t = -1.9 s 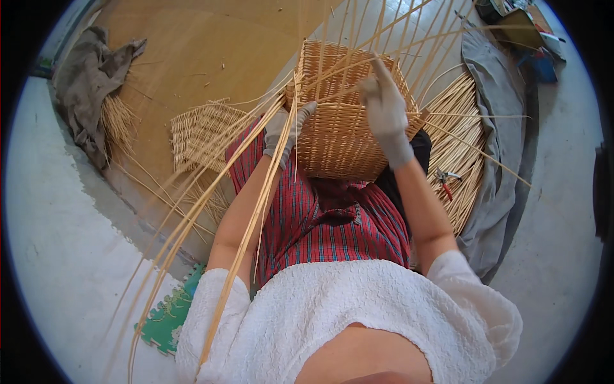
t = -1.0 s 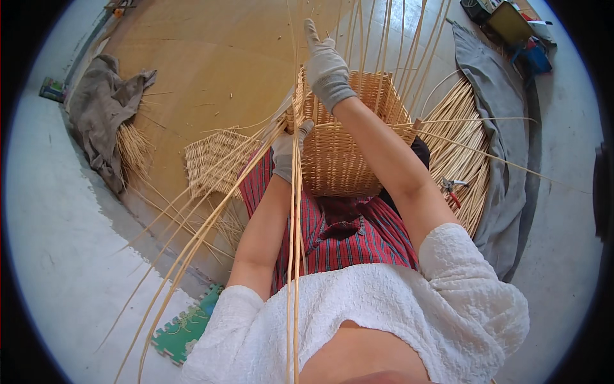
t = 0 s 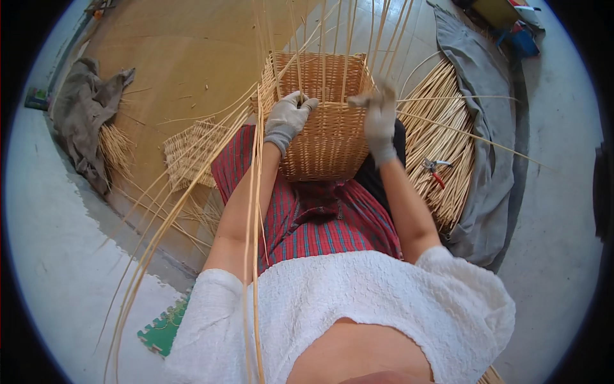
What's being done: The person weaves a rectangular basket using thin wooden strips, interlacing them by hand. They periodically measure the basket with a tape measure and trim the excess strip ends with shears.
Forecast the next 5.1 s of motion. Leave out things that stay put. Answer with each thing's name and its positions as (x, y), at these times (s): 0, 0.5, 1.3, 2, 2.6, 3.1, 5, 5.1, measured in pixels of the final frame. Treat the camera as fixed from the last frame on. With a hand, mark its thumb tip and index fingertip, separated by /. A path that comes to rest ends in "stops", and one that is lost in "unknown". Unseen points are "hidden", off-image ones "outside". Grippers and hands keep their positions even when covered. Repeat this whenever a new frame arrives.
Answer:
left hand: (314, 102)/(306, 109) (350, 99)/(346, 104) (265, 134)/(248, 112) (257, 134)/(248, 113) (265, 132)/(251, 110) (289, 109)/(284, 98) (334, 98)/(327, 92) (335, 99)/(328, 91)
right hand: (368, 96)/(373, 78) (364, 71)/(371, 52) (259, 68)/(287, 67) (245, 71)/(258, 53) (299, 77)/(293, 81) (335, 98)/(332, 89) (397, 99)/(402, 91) (401, 106)/(403, 99)

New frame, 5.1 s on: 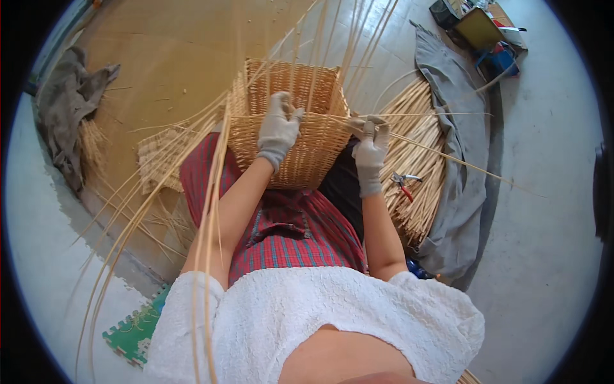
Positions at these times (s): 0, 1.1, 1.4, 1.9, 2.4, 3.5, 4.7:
rectangular wicker basket: (292, 125) (285, 125) (277, 119) (270, 120) (283, 121) (285, 124) (283, 126)
left hand: (301, 108)/(295, 100) (318, 94)/(321, 82) (349, 124)/(352, 105) (225, 135)/(224, 132) (242, 123)/(227, 110) (272, 110)/(268, 107) (227, 127)/(221, 125)
right hand: (367, 116)/(370, 110) (339, 112)/(350, 109) (347, 98)/(350, 100) (225, 178)/(218, 166) (309, 123)/(303, 123) (318, 115)/(321, 105) (297, 137)/(307, 107)

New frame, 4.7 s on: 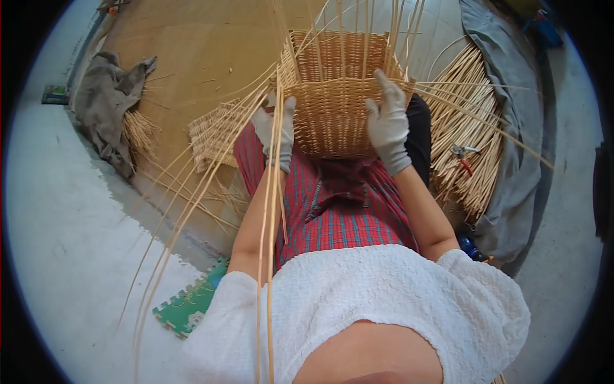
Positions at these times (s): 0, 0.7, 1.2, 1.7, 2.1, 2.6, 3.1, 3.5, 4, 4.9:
left hand: (282, 100)/(275, 99) (271, 114)/(260, 99) (262, 126)/(269, 114) (291, 129)/(273, 106) (292, 103)/(278, 79) (311, 77)/(305, 77) (323, 68)/(311, 55) (357, 71)/(347, 73) (378, 96)/(397, 73) (413, 77)/(413, 56)
right hand: (356, 106)/(364, 76) (293, 159)/(277, 151) (294, 169)/(271, 163) (292, 170)/(269, 164) (369, 62)/(373, 57) (367, 62)/(361, 49) (399, 82)/(400, 77) (413, 55)/(422, 37) (458, 64)/(467, 49) (410, 71)/(414, 67)

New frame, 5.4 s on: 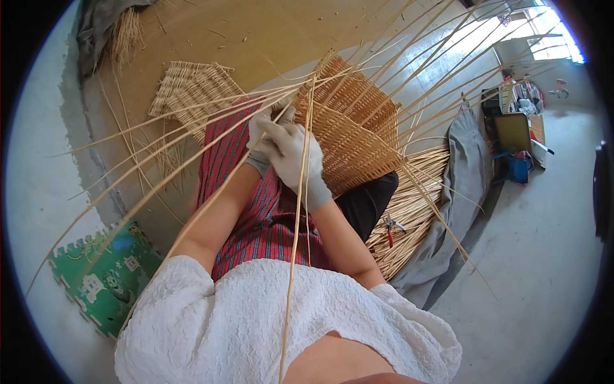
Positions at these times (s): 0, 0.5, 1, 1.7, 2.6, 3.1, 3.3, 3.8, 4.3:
left hand: (278, 107)/(283, 98) (310, 107)/(303, 85) (313, 93)/(308, 82) (349, 109)/(333, 110) (334, 144)/(351, 134) (286, 116)/(284, 88) (283, 113)/(285, 90) (282, 120)/(287, 91) (292, 121)/(298, 96)
right hand: (271, 143)/(271, 130) (372, 139)/(371, 136) (385, 116)/(403, 105) (395, 94)/(406, 80) (381, 153)/(381, 142) (322, 54)/(344, 70) (331, 56)/(322, 56) (335, 57)/(334, 52) (347, 91)/(341, 89)

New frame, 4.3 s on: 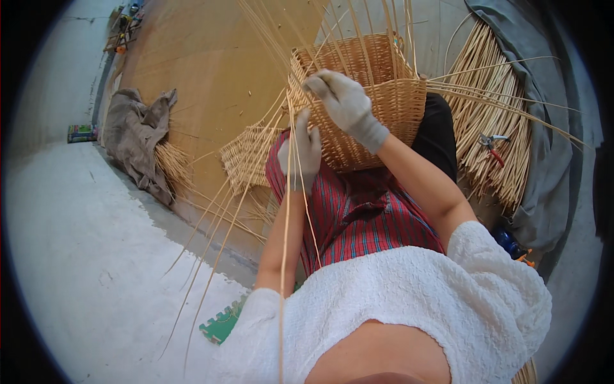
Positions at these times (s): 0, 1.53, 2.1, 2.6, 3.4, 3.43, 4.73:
left hand: (314, 133)/(299, 112) (361, 115)/(361, 83) (401, 102)/(409, 76) (309, 123)/(304, 121) (306, 111)/(293, 106) (307, 111)/(293, 106) (347, 88)/(328, 72)
right hand: (310, 84)/(309, 84) (393, 75)/(387, 66) (442, 73)/(451, 57) (398, 95)/(396, 79) (342, 126)/(335, 121) (352, 109)/(347, 105) (407, 83)/(410, 69)

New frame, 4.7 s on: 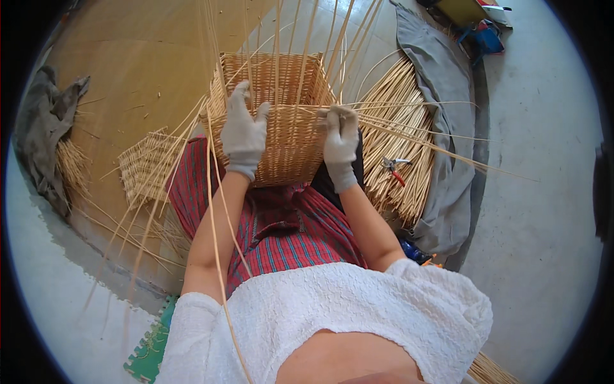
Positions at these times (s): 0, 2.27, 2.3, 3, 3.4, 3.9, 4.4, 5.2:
left hand: (271, 104)/(256, 84) (238, 133)/(250, 100) (237, 131)/(249, 99) (318, 120)/(332, 98) (310, 127)/(317, 110) (214, 129)/(200, 119) (229, 106)/(215, 100) (256, 129)/(265, 100)
right hand: (331, 107)/(338, 94) (260, 47)/(271, 19) (274, 54)/(288, 26) (361, 99)/(373, 92) (367, 96)/(367, 90) (212, 177)/(199, 168) (236, 73)/(232, 54) (290, 68)/(302, 34)

